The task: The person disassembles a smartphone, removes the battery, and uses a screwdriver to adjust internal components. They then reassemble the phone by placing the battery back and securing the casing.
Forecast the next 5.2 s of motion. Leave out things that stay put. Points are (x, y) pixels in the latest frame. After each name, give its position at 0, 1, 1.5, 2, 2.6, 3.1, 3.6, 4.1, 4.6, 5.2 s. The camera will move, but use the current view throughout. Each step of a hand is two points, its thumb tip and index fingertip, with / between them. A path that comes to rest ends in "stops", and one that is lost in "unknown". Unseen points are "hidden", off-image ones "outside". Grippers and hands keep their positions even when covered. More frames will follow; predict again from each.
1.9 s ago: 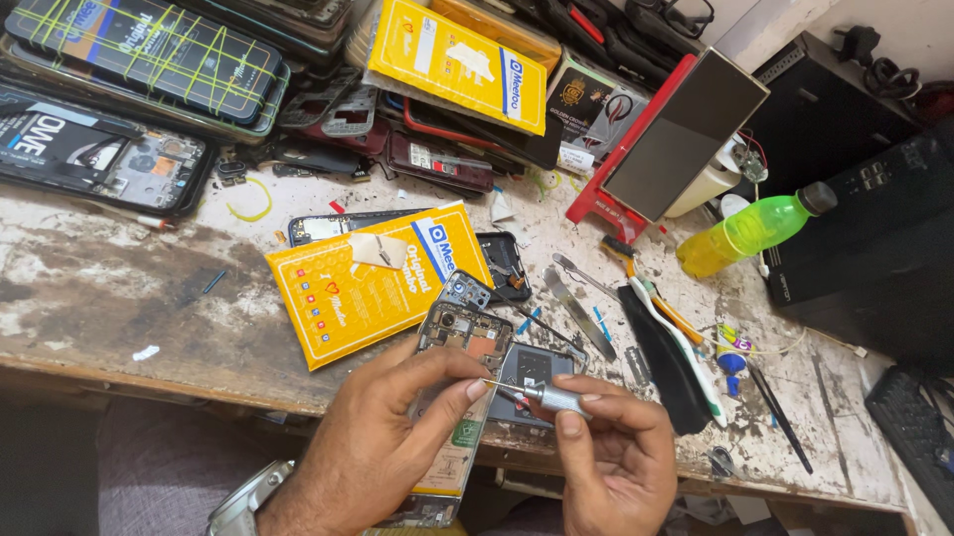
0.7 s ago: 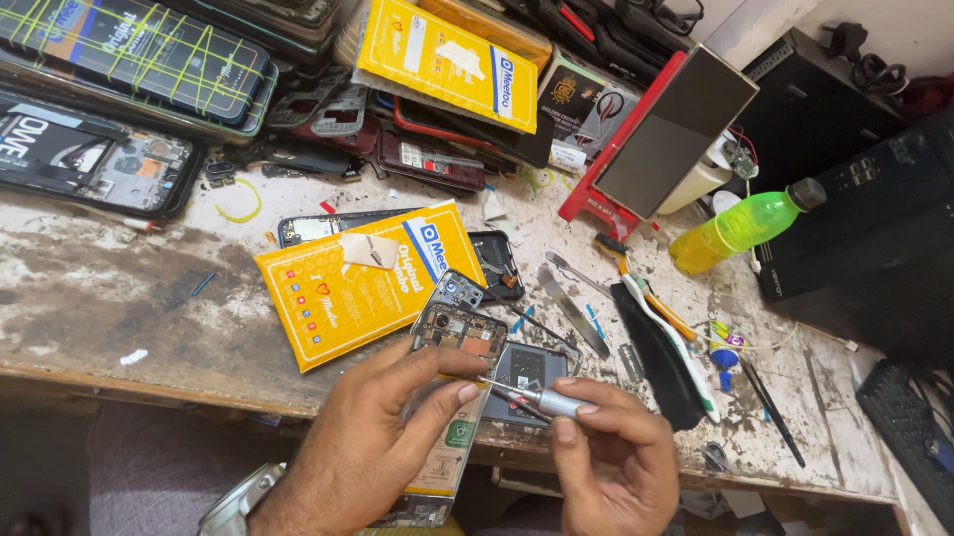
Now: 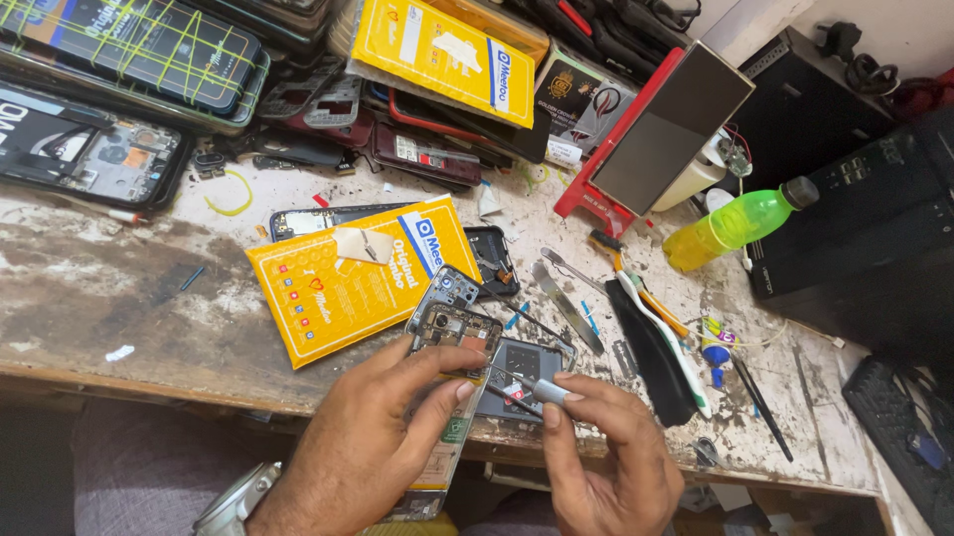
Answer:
silver precision screwdriver: (546, 390) hidden hidden hidden hidden hidden hidden (560, 375) (549, 377) (565, 380)
left hand: (459, 391)/(475, 359) (454, 299)/(471, 271) unknown
right hand: (550, 406)/(577, 397) (527, 338)/(536, 308) unknown

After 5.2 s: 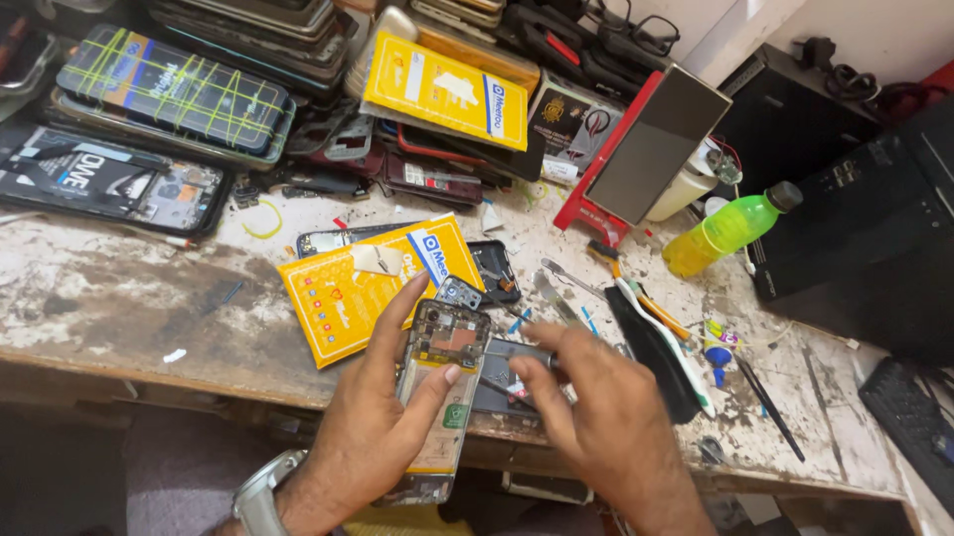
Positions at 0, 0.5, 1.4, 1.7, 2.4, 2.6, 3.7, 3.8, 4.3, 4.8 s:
opened smartphone with exposed battery: (437, 402) (433, 405) (437, 415) (438, 416) (443, 409) (444, 409) (443, 409) (446, 409) (444, 411) (377, 432)
silver precision screwdriver: (540, 357) (538, 367) (620, 371) stops
left hand: (446, 374)/(415, 281) (446, 373)/(410, 278) (448, 386)/(416, 290) (449, 391)/(423, 294) (449, 389)/(426, 296) (452, 390)/(426, 295) (449, 389)/(422, 295) (450, 391)/(425, 295) (449, 396)/(421, 304) (384, 398)/(335, 304)
right hand: (516, 378)/(523, 341) (538, 379)/(542, 348) (624, 371)/(629, 356) (582, 355)/(582, 332) (487, 369)/(487, 324) (481, 373)/(485, 325) (478, 375)/(487, 359) (478, 377)/(485, 352) (476, 379)/(475, 350) (464, 310)/(468, 291)

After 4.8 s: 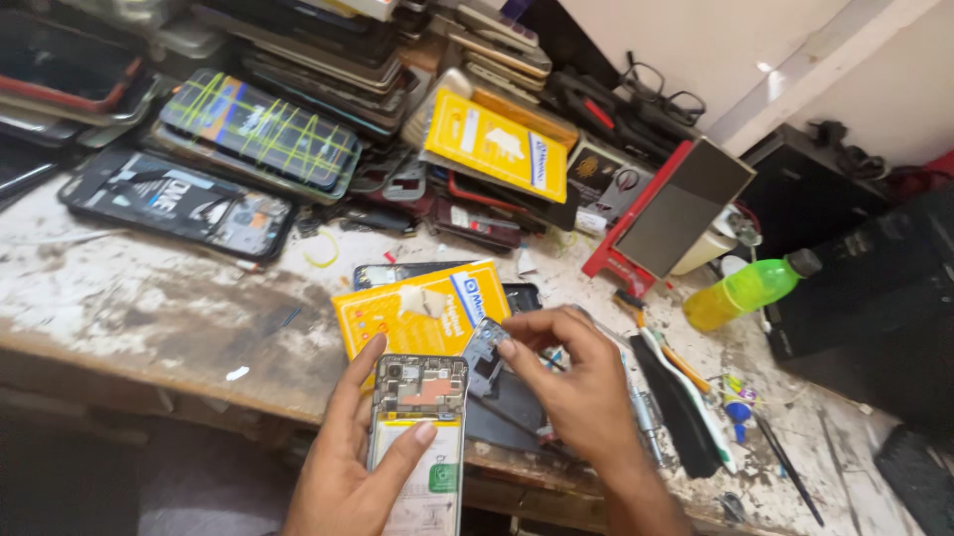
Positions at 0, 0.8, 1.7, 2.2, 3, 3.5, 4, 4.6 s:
opened smartphone with exposed battery: (417, 462) (399, 459) (378, 434) (364, 442) (367, 411) (399, 421) (501, 395) (502, 386)
phone midframe with grey camera plate: (529, 390) (524, 387) (522, 387) (527, 387) (543, 386) (617, 380) (657, 394) (661, 399)
left hand: (427, 428)/(385, 333) (387, 410)/(381, 360) (373, 405)/(387, 350) (375, 421)/(347, 333) (383, 403)/(374, 332) (406, 408)/(380, 310) (533, 393)/(550, 304) (520, 377)/(531, 313)
right hand: (507, 348)/(512, 330) (543, 374)/(542, 358) (533, 441)/(565, 361) (541, 436)/(573, 360) (555, 435)/(572, 364) (611, 426)/(654, 366) (657, 451)/(704, 402) (664, 464)/(709, 408)

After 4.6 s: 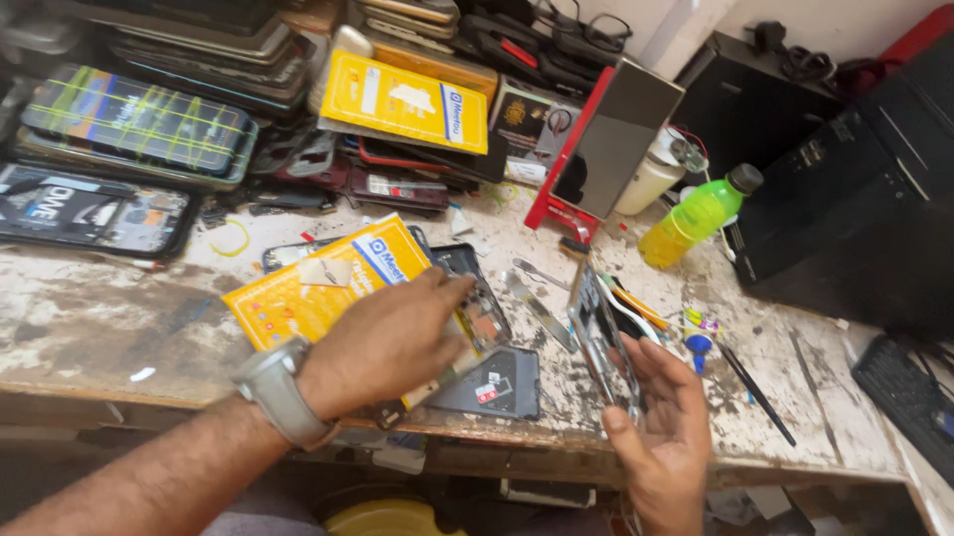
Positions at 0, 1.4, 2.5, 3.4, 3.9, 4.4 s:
opened smartphone with exposed battery: (440, 354) (427, 375) stops
phone midframe with grey camera plate: (605, 345) (240, 363) (237, 356) (113, 271) (174, 235) (201, 244)
yellow Meetoo envelope: (331, 295) (337, 314) stops
left hand: (454, 343)/(461, 277) (247, 395)/(293, 383) (216, 385)/(277, 384) (84, 302)/(161, 290) (193, 226)/(248, 236) (302, 265)/(318, 272)
right hand: (608, 409)/(649, 348) (326, 374)/(334, 304) (321, 278)/(331, 269) (333, 288)/(339, 269) (347, 279)/(350, 268) (324, 294)/(329, 288)

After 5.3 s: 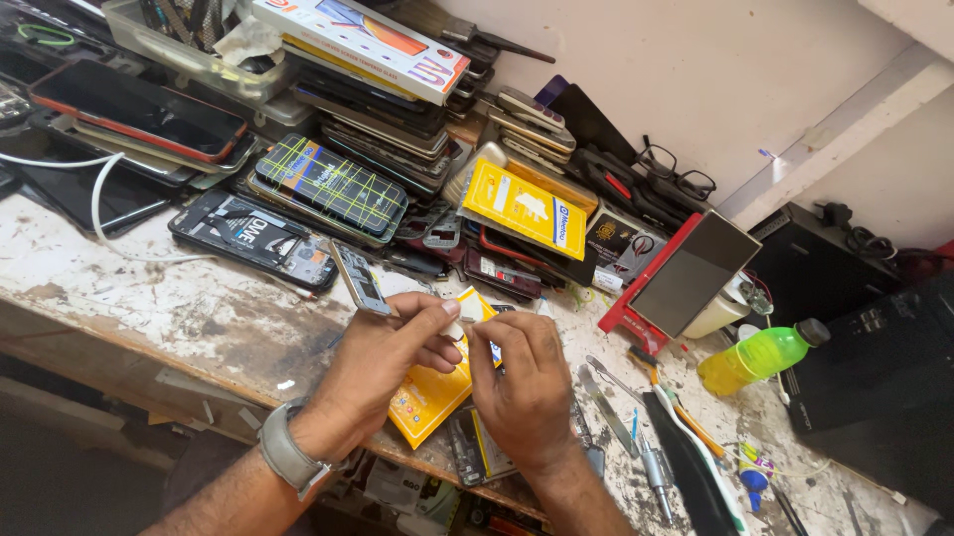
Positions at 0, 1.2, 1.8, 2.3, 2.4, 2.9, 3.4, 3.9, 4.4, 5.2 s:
phone midframe with grey camera plate: (379, 290) (369, 295) (370, 304) (371, 288) (375, 287) (351, 283) (403, 352) (435, 382) (446, 403) (488, 469)
left hand: (448, 309)/(456, 321) (454, 318)/(458, 323) (457, 322)/(459, 324) (450, 320)/(450, 323) (453, 323)/(452, 327) (387, 293)/(414, 338) (395, 346)/(421, 413) (419, 401)/(425, 381) (423, 423)/(394, 315) (447, 437)/(436, 385)
right hand: (468, 335)/(482, 326) (471, 330)/(481, 310) (486, 319)/(487, 313) (500, 314)/(490, 313) (500, 313)/(493, 314) (498, 317)/(498, 317) (514, 350)/(503, 344) (532, 377)/(519, 374) (544, 397)/(530, 397) (536, 436)/(532, 432)

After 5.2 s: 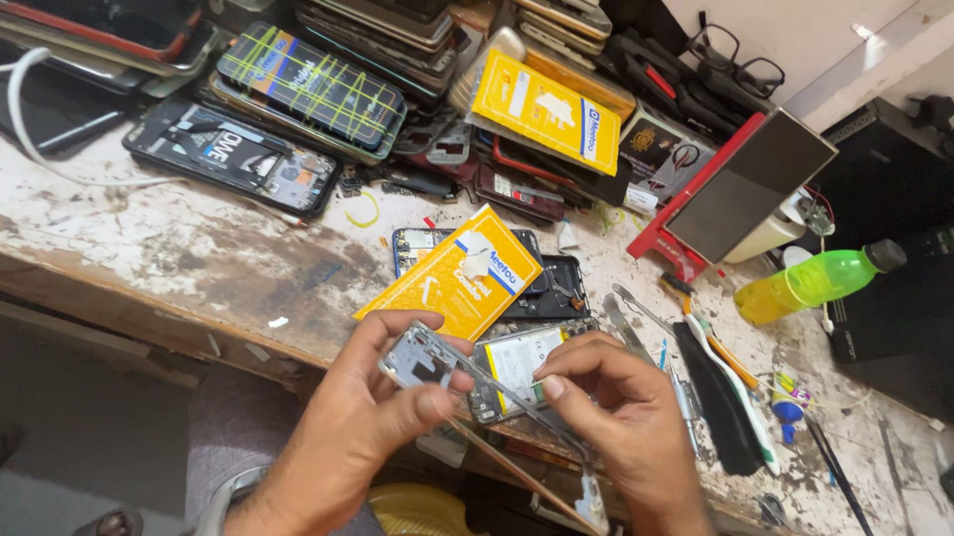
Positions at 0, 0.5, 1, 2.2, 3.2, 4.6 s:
phone midframe with grey camera plate: (492, 429) (515, 460) (489, 467) (506, 453) (551, 460) (531, 449)
white and green toothbrush: (739, 392) (739, 392) (739, 392) (753, 384) (643, 502) (750, 397)
left hand: (442, 397)/(433, 327) (506, 489)/(479, 370) (408, 460)/(453, 371) (452, 464)/(468, 349) (534, 487)/(510, 351) (504, 458)/(485, 343)
right hand: (549, 388)/(545, 383) (528, 416)/(530, 407) (668, 412)/(670, 406) (753, 382)/(771, 382) (647, 510)/(593, 453) (765, 421)/(766, 378)

